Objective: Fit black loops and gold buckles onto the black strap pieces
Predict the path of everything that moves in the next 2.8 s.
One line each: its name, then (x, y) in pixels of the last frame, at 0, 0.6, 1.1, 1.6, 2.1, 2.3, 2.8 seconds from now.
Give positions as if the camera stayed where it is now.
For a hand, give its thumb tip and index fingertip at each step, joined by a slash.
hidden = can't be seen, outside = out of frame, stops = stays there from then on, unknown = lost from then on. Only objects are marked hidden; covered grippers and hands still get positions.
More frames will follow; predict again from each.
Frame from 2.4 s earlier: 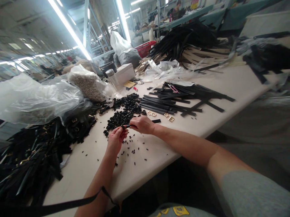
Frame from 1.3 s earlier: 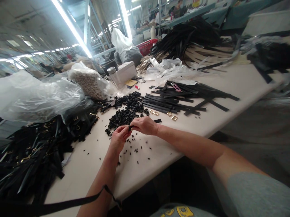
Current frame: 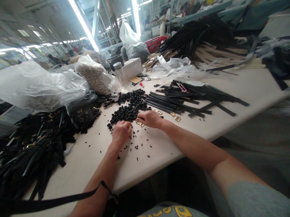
gold buckle: hidden hidden (127, 120) (132, 123) stops
left hand: (131, 126)/(132, 126) (129, 124)/(130, 125) (127, 121)/(126, 120) (131, 122)/(133, 129) (131, 122)/(131, 130) (132, 122)/(132, 131) (132, 122)/(133, 132)
right hand: (136, 120)/(140, 120) (136, 120)/(140, 121) (132, 122)/(136, 122) (134, 125)/(136, 128) (133, 125)/(137, 129) stops

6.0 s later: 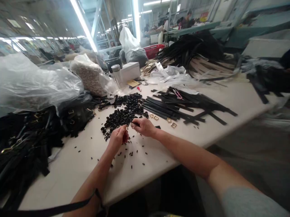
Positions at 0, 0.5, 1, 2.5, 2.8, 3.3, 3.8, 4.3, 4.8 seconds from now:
black strap piece: (135, 124) (134, 126) (136, 122) (134, 125) (137, 124) (135, 122) (126, 129) (137, 123) (127, 127)
left hand: (127, 126)/(127, 135) (127, 126)/(125, 132) (126, 125)/(125, 135) (129, 127)/(129, 129) (128, 127)/(126, 128) (123, 126)/(122, 126) stops
right hand: (132, 126)/(132, 127) (128, 128)/(127, 126) (130, 124)/(128, 127) (130, 129)/(132, 134) (132, 117)/(133, 129) (133, 122)/(135, 126) (130, 130)/(132, 133) (132, 125)/(134, 128) (129, 128)/(128, 129)

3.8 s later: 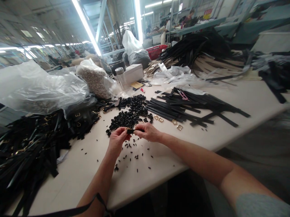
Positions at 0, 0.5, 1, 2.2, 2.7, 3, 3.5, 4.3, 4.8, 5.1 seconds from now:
black strap piece: (131, 131) (142, 126) (132, 130) (133, 131) (135, 135) (134, 134) (132, 136) (129, 133) stops
gold buckle: (126, 131) (128, 131) (129, 130) (131, 131) (131, 134) (131, 133) (132, 137) (132, 134) (132, 132) (134, 131)
right hand: (135, 133)/(137, 136) (137, 127)/(138, 131) (134, 131)/(133, 132) (134, 133)/(135, 136) (138, 140)/(134, 140) (137, 139)/(138, 142) (134, 140)/(137, 145) (133, 136)/(138, 143) (134, 135)/(134, 136) (134, 132)/(135, 132)

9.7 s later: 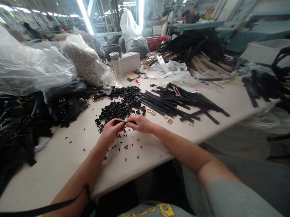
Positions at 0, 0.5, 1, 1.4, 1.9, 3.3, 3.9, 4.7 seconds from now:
black strap piece: (121, 122) (130, 124) (130, 124) (130, 125) (130, 123) (128, 129) (127, 120) (126, 106)
left hand: (125, 123)/(122, 122) (125, 124)/(122, 125) (125, 126)/(123, 125) (127, 126)/(124, 125) (126, 124)/(122, 124) (127, 127)/(124, 127) (123, 125)/(124, 128) (128, 121)/(128, 125)
right hand: (127, 125)/(129, 128) (127, 127)/(130, 129) (128, 127)/(130, 130) (128, 127)/(130, 129) (127, 127)/(128, 129) (128, 126)/(131, 129) (129, 117)/(133, 117) (125, 118)/(123, 120)

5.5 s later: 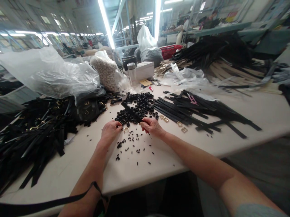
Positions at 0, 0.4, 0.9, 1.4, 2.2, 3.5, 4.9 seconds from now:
black strap piece: (132, 113) (131, 115) (131, 115) (129, 115) (129, 118) (133, 119) (131, 115)
small black loop: hidden (120, 125) (129, 124) (135, 125) stops
left hand: (122, 127)/(122, 127) (120, 124)/(119, 125) (132, 124)/(127, 124) (135, 124)/(133, 124) (139, 128)/(137, 125) (138, 127)/(135, 125) (140, 128)/(138, 125)
right hand: (140, 123)/(142, 126) (138, 126)/(141, 129) (138, 126)/(141, 129) (138, 125)/(139, 128) (139, 128)/(140, 130) (140, 129)/(141, 132) (139, 129)/(137, 129)

